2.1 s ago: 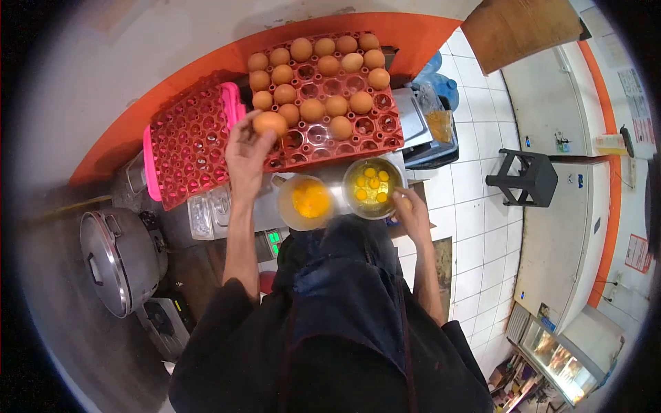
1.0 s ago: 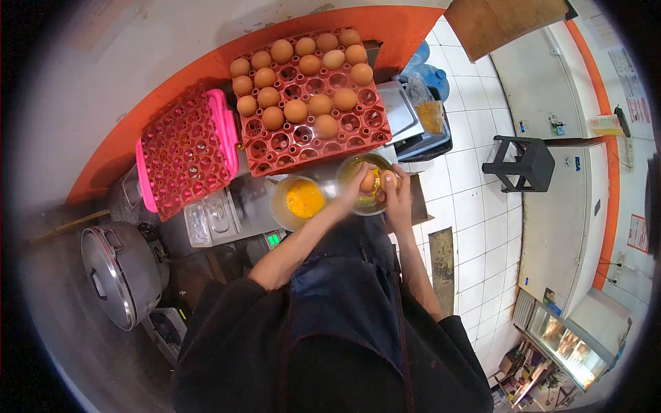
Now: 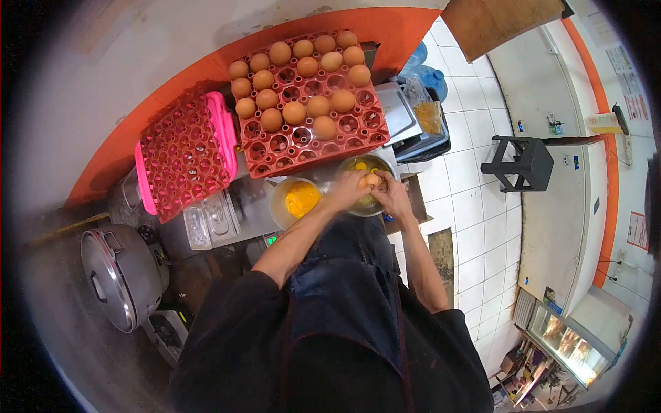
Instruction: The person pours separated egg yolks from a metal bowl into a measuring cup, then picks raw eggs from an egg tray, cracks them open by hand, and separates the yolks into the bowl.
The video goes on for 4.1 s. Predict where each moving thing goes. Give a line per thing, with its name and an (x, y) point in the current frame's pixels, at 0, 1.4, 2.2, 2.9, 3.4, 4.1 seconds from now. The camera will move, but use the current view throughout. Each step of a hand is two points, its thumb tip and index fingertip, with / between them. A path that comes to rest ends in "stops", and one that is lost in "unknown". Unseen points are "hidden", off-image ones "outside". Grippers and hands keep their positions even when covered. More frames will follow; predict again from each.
brown egg: (362, 183) (352, 176) (345, 176) (353, 177) (350, 172) (342, 172)
brown egg: (373, 181) (366, 179) (361, 175) (368, 177) (365, 172) (357, 170)
left hand: (370, 187)/(366, 174) (368, 186)/(362, 178) (363, 180)/(354, 174) (369, 183)/(360, 176) (367, 178)/(355, 170) (360, 176)/(348, 170)
right hand: (373, 188)/(377, 173) (414, 223)/(414, 211) (369, 194)/(370, 193) (414, 217)/(417, 208) (387, 205)/(389, 198) (360, 193)/(358, 192)

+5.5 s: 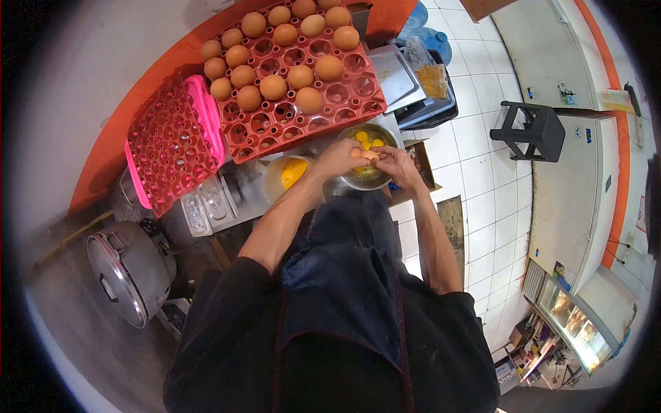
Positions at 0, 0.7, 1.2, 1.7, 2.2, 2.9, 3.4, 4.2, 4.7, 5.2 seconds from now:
brown egg: (370, 155) (369, 159) (370, 161) (364, 165) (364, 167) (377, 173) hidden hidden hidden hidden
brown egg: (328, 68) (328, 68) (328, 68) (328, 68) (328, 68) (328, 68) (328, 68) (330, 68) (410, 132) (385, 155)
left hand: (367, 162)/(363, 155) (366, 165)/(361, 158) (362, 162)/(360, 159) (362, 157)/(355, 165) (361, 156)/(350, 166) (372, 177)/(361, 169) (369, 148)/(362, 154) (355, 142)/(362, 153) (347, 136)/(360, 145) (353, 135)/(368, 144)
right hand: (372, 163)/(372, 153) (376, 167)/(373, 156) (376, 165)/(372, 157) (375, 165)/(370, 163) (374, 167)/(369, 165) (382, 180)/(379, 167) (424, 197)/(430, 188) (333, 83)/(325, 57) (404, 136)/(418, 121) (381, 159)/(389, 145)

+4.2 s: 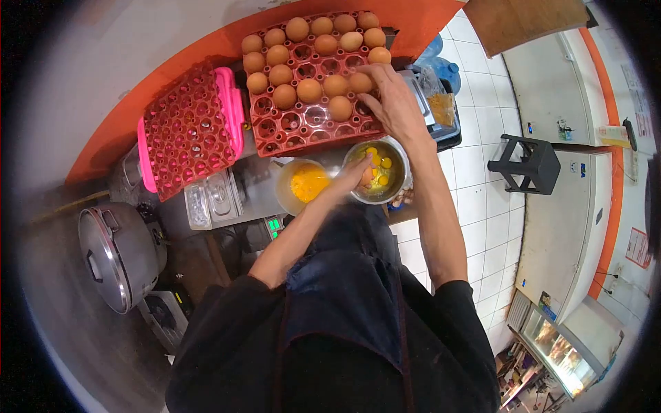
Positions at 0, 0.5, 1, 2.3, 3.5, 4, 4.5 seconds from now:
brown egg: (366, 176) (365, 169) (371, 170) (376, 170) (395, 189) (371, 174) (372, 173)
brown egg: (360, 83) (422, 151) (394, 171) (385, 174) (403, 193) hidden hidden
left hand: (370, 154)/(374, 167) (363, 148)/(373, 159) (369, 149)/(380, 159) (388, 180)/(386, 168) (406, 201)/(404, 180) (390, 179)/(385, 172) (377, 161)/(380, 158)
right hand: (366, 96)/(363, 72) (420, 152)/(433, 141) (395, 172)/(402, 161) (388, 183)/(390, 170) (410, 188)/(411, 177) (371, 134)/(381, 110) (341, 121)/(349, 93)

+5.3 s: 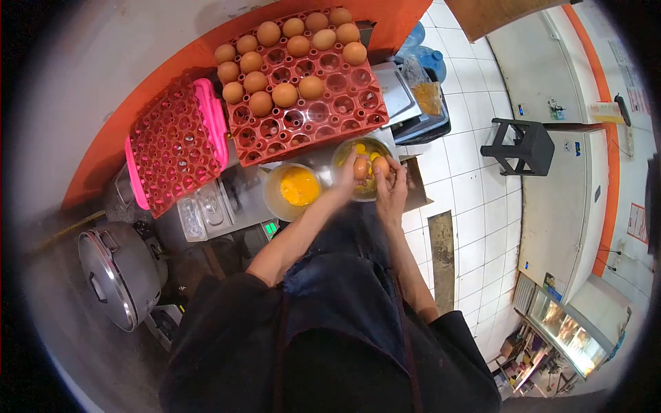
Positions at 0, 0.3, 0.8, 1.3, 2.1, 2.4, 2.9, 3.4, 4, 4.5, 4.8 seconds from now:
brown egg: (360, 168) (361, 170) (362, 170) (363, 167) (369, 165) (375, 174) (388, 193) (360, 170) (356, 166) (363, 171) (361, 164)
brown egg: (311, 88) (311, 88) (311, 88) (311, 88) (311, 88) (311, 88) (311, 88) (309, 89) (401, 122) (382, 168) (384, 171)
left hand: (351, 147)/(367, 156) (352, 147)/(368, 157) (378, 179)/(380, 167) (374, 175)/(370, 161) (365, 173)/(364, 162) (378, 177)/(377, 164) (395, 207)/(402, 187) (364, 156)/(371, 160) (350, 145)/(366, 154) (358, 154)/(371, 160) (377, 171)/(377, 155)
right hand: (378, 168)/(386, 157) (375, 171)/(384, 160) (392, 169)/(383, 167) (374, 175)/(378, 161) (380, 174)/(378, 161) (385, 172)/(382, 162) (439, 188)/(437, 186) (308, 100)/(301, 70) (396, 125)/(409, 109) (379, 170)/(385, 157) (391, 168)/(386, 163)

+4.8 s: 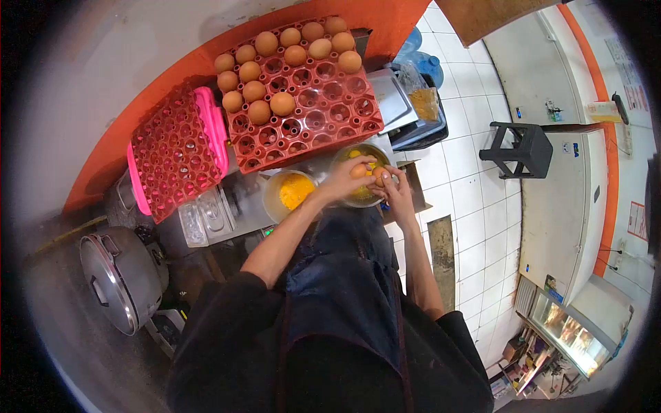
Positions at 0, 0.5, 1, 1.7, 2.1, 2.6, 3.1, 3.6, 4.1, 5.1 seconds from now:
brown egg: (282, 104) (282, 104) (282, 104) (282, 104) (280, 106) (416, 154) (387, 179) (383, 182) stops
left hand: (374, 176)/(374, 162) (366, 184)/(368, 164) (367, 181)/(368, 164) (375, 187)/(367, 172) (366, 178)/(361, 166) (352, 154)/(364, 164) (357, 157)/(367, 168) (356, 149)/(369, 165) (372, 157)/(368, 156) (369, 184)/(368, 169)
right hand: (387, 174)/(383, 169) (373, 181)/(374, 168) (371, 181)/(372, 165) (370, 138)/(379, 115) (284, 116)/(270, 95) (408, 152)/(420, 140) (394, 174)/(389, 169) (379, 176)/(378, 170) (368, 189)/(374, 171) (369, 185)/(375, 175)

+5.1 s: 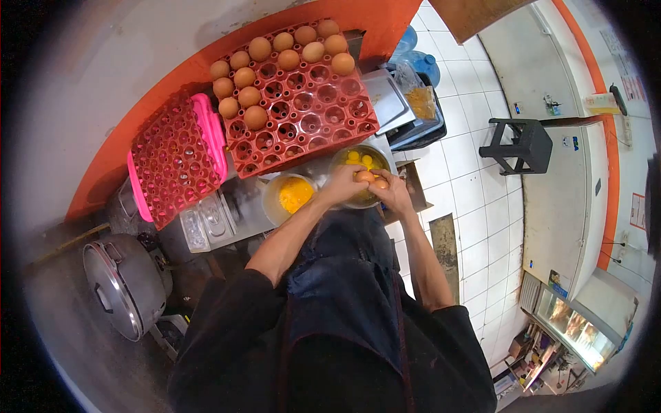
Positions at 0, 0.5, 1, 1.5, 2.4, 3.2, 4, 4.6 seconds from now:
brown egg: (378, 182) (379, 181) (374, 173) (383, 171) (377, 178) (377, 177) (371, 177) (397, 194)
left hand: (368, 185)/(366, 170) (367, 183)/(365, 167) (370, 182)/(368, 167) (364, 177)/(360, 163) (364, 181)/(363, 164) (364, 180)/(366, 166) (359, 181)/(365, 165) (388, 196)/(390, 182)
right hand: (367, 186)/(373, 176) (369, 185)/(373, 174) (373, 169)/(377, 156) (385, 166)/(384, 158) (368, 184)/(372, 169) (368, 184)/(372, 169) (375, 185)/(371, 169) (390, 196)/(398, 180)

